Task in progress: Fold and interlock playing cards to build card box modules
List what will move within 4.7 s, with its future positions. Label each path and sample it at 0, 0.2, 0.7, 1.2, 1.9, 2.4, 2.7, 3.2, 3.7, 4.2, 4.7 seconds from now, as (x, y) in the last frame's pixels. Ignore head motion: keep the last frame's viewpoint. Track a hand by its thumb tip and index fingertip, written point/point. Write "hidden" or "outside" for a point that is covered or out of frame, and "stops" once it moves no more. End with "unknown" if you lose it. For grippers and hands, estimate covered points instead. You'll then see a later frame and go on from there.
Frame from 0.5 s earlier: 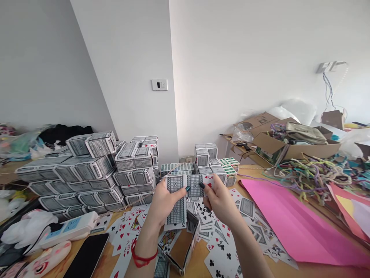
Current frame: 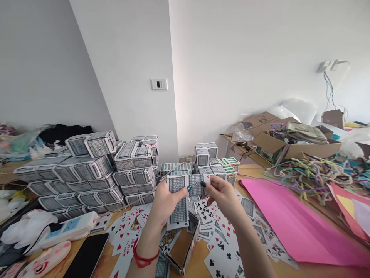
interlocked folded card module: (182, 196) (182, 196) (185, 189) (183, 197) (188, 200) (186, 194) (188, 195) (193, 193) (201, 209) (177, 177) (172, 174)
left hand: (189, 186)/(185, 179) (189, 186)/(187, 181) (192, 187)/(190, 186) (189, 184)/(186, 178) (196, 188)/(195, 181) (189, 183)/(188, 178) (192, 182)/(189, 176) (188, 187)/(192, 180) (189, 191)/(199, 185) (166, 178)/(169, 174) (168, 179)/(161, 179)
right hand: (203, 183)/(203, 187) (205, 182)/(203, 189) (204, 183)/(201, 187) (212, 176)/(200, 177) (211, 180)/(203, 189) (213, 177)/(197, 179) (208, 176)/(202, 186) (207, 176)/(203, 171) (206, 179)/(199, 177) (219, 221)/(221, 204) (225, 211)/(223, 206)

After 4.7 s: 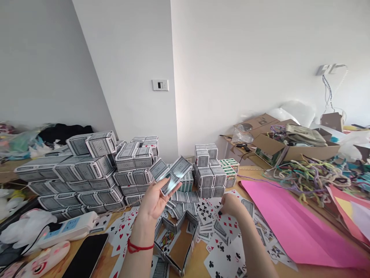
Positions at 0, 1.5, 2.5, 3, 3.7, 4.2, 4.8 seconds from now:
interlocked folded card module: (172, 175) (166, 172) (160, 169) (164, 169) (174, 172) (181, 171) (187, 172)
red diamonds playing card: hidden (188, 184) (185, 187) (186, 186) (190, 187) (197, 184) (205, 184)
left hand: (169, 180)/(162, 179) (162, 179)/(166, 172) (158, 175)/(156, 171) (161, 174)/(157, 178) (174, 176)/(166, 185) (171, 177)/(164, 188) (177, 181)/(177, 190)
right hand: (224, 212)/(223, 207) (197, 195)/(193, 200) (193, 190)/(193, 201) (194, 187)/(198, 198) (192, 186)/(195, 196) (201, 184)/(206, 195) (209, 182)/(208, 189)

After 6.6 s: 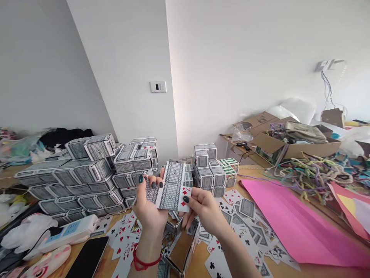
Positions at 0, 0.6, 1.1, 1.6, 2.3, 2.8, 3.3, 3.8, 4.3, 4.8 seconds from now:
interlocked folded card module: (170, 188) (171, 189) (176, 182) (180, 180) (180, 180) (182, 180) (179, 182) (183, 183) (188, 187) (182, 181)
red diamonds playing card: (186, 198) (185, 200) (192, 192) (196, 189) (197, 188) (199, 187) (195, 190) (198, 190) hidden hidden
left hand: (144, 179)/(149, 185) (146, 178)/(150, 182) (153, 177)/(160, 171) (160, 178)/(163, 171) (172, 179)/(173, 179) (175, 185)/(171, 191) (168, 179)/(171, 174) (180, 187)/(181, 180) (188, 194)/(190, 183) (178, 183)/(177, 174)
right hand: (183, 197)/(186, 204) (181, 197)/(183, 207) (189, 190)/(190, 198) (195, 186)/(198, 199) (195, 184)/(198, 197) (196, 183)/(203, 199) (193, 186)/(199, 201) (200, 191)/(205, 202) (200, 190)/(205, 203) (198, 188)/(200, 210)

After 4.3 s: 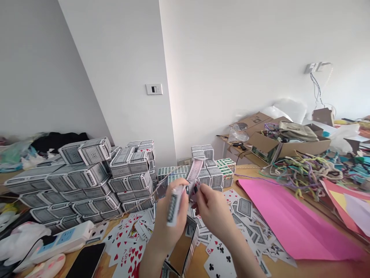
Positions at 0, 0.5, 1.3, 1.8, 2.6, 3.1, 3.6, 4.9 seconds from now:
interlocked folded card module: (185, 188) (178, 182) (179, 183) (176, 183) (178, 183) (172, 182) (173, 183) (170, 181)
left hand: (185, 195)/(187, 185) (175, 185)/(174, 176) (173, 183)/(174, 175) (171, 182)/(171, 174) (176, 183)/(176, 178) (170, 183)/(168, 178) (168, 182)/(164, 173) (167, 178)/(163, 169)
right hand: (197, 191)/(202, 204) (195, 189)/(197, 211) (187, 193)/(194, 207) (184, 197)/(188, 203) (185, 195)/(190, 200) (199, 185)/(195, 197) (208, 229)/(208, 207) (201, 180)/(195, 186)

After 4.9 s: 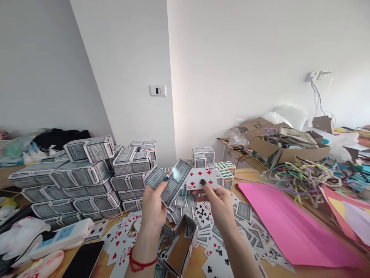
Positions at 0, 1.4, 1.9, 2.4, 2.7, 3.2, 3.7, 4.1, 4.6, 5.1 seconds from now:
interlocked folded card module: (172, 181) (175, 181) (183, 189) (181, 210) (182, 211) (180, 213) (181, 216) stops
six of diamonds playing card: (201, 178) (198, 181) (205, 180) (201, 187) (201, 187) (199, 189) stops
left hand: (169, 178)/(166, 169) (174, 181)/(167, 173) (176, 193)/(178, 174) (179, 190)/(185, 186) (178, 195)/(186, 188) (176, 196)/(184, 191) (178, 200)/(184, 192) (179, 200)/(185, 193) stops
right hand: (203, 181)/(196, 187) (198, 182)/(193, 181) (203, 181)/(201, 186) (200, 187)/(202, 193) (200, 187)/(201, 194) (198, 188)/(199, 195) (199, 188)/(201, 197) (199, 188)/(202, 196) (193, 191)/(199, 201) (195, 190)/(200, 200)

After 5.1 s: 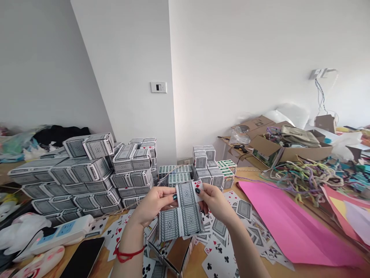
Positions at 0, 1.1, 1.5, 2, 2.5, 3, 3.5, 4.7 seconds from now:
interlocked folded card module: (183, 214) (183, 198) (183, 210) (181, 216) (182, 219) (181, 215) (181, 211) (186, 185)
left hand: (180, 197)/(187, 193) (186, 192)/(189, 195) (180, 192)/(183, 192) (180, 197)/(185, 196) (182, 200)/(189, 197) (182, 196)/(188, 195) (181, 194)/(184, 194) (175, 182)/(170, 174)
right hand: (195, 188)/(201, 198) (192, 204)/(188, 183) (198, 190)/(198, 192) (190, 189)/(194, 203) (195, 185)/(198, 200) (192, 189)/(200, 202) (190, 195)/(193, 202) (202, 185)/(200, 179)

